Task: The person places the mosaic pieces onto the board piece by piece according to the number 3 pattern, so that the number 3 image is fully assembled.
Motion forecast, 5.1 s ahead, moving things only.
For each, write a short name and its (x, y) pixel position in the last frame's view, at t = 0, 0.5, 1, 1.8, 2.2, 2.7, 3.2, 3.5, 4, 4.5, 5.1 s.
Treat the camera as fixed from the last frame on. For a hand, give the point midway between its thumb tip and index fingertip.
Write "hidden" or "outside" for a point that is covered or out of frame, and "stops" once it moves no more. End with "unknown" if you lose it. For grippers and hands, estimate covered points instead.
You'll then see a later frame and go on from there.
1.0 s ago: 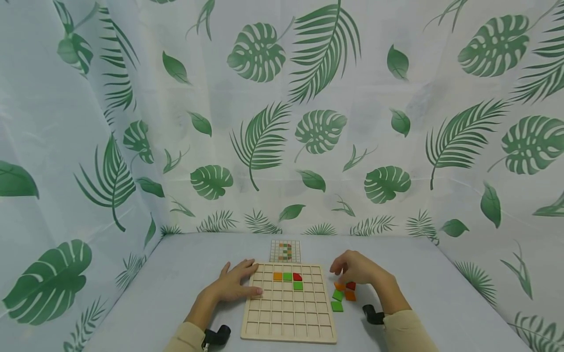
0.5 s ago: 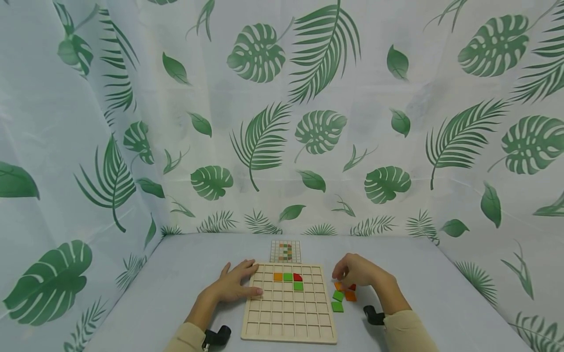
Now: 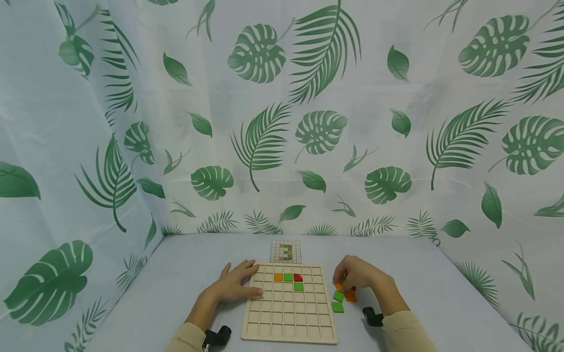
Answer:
orange square mosaic tile: (339, 286) (338, 286) (335, 284) (333, 283) (332, 283) (330, 279) (324, 274) (319, 274) (313, 277) (308, 279) (303, 282)
right hand: (348, 287) (347, 287) (345, 285) (343, 284) (342, 283) (339, 278) (332, 272) (326, 272) (319, 274) (315, 276) (311, 280)

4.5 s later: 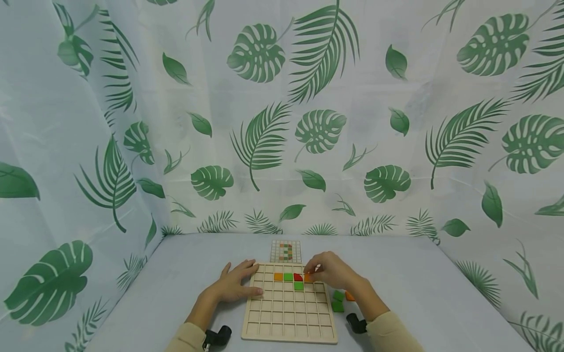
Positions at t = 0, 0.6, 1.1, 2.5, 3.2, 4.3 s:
orange square mosaic tile: (308, 279) (303, 281) (301, 284) (299, 293) stops
right hand: (315, 275) (310, 279) (309, 282) (307, 290) stops

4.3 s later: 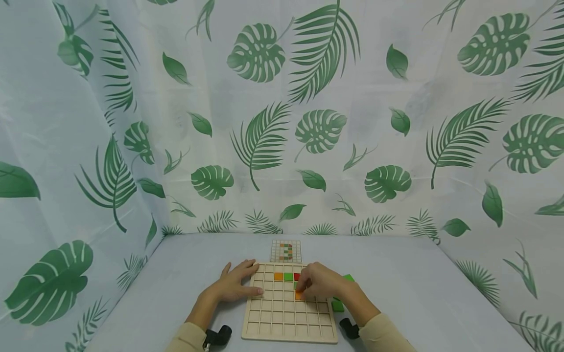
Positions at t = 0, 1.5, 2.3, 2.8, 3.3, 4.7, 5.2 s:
green square mosaic tile: (348, 279) (348, 279) (348, 279) (346, 279) (344, 279) (337, 278) (336, 276)
right hand: (308, 294) (333, 272) (349, 272) (352, 276) (351, 278) (345, 278) (344, 276)

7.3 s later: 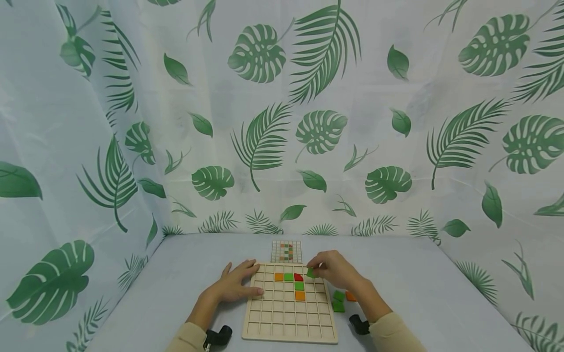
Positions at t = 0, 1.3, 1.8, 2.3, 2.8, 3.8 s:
green square mosaic tile: (312, 273) (297, 279) (295, 283) (293, 287) (291, 290) (290, 294)
right hand: (319, 270) (306, 276) (303, 278) (301, 283) (300, 288) (299, 290)

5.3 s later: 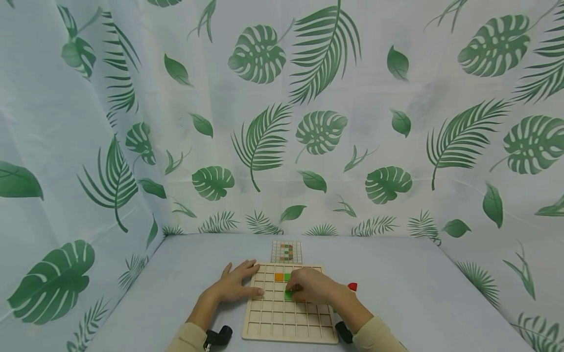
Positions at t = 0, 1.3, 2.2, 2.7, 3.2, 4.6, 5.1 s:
right hand: (297, 296) (304, 280) (319, 274) (330, 278) (339, 285) (346, 292) (345, 290)

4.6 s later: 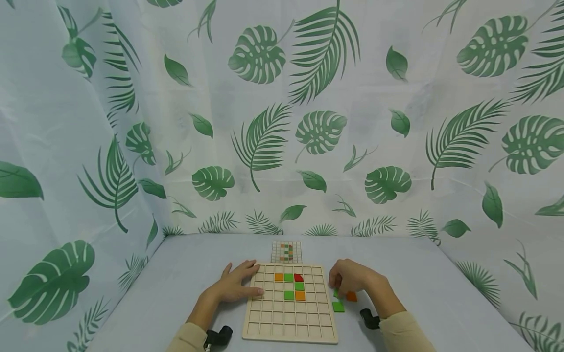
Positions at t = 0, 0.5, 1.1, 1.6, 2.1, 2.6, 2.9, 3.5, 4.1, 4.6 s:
green square mosaic tile: (338, 294) (337, 292) (334, 290) (332, 288) (328, 282) (321, 280) (317, 281) (310, 285) (306, 288) (303, 292)
right hand: (346, 291) (345, 290) (343, 290) (341, 288) (334, 280) (327, 276) (324, 277) (316, 280) (313, 283) (311, 288)

